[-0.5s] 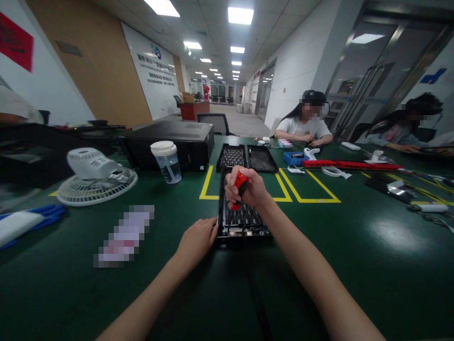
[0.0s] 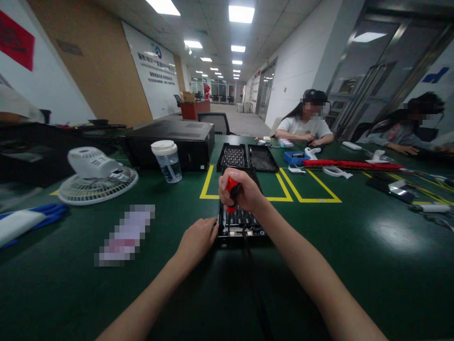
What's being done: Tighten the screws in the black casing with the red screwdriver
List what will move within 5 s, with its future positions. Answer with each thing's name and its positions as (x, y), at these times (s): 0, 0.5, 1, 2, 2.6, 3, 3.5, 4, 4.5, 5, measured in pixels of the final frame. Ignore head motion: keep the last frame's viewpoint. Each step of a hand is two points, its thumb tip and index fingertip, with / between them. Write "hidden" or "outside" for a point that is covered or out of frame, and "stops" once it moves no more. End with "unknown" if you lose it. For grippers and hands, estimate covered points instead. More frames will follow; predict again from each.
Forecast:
right hand: (231, 174)/(226, 188) (223, 174)/(219, 187) (223, 172)/(219, 184) (228, 169)/(224, 179) (231, 169)/(228, 177) (231, 168)/(227, 176) (232, 168)/(220, 175) (239, 174)/(231, 179) (240, 175)/(230, 183) (239, 175)/(229, 183)

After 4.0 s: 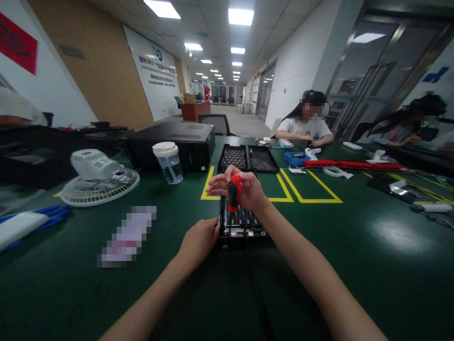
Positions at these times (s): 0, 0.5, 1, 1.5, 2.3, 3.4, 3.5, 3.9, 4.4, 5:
right hand: (240, 175)/(232, 180) (241, 176)/(231, 184) (240, 176)/(230, 184) (237, 178)/(227, 187) (236, 179)/(229, 181) (233, 175)/(239, 177) (232, 174)/(239, 176) (227, 176)/(238, 178) stops

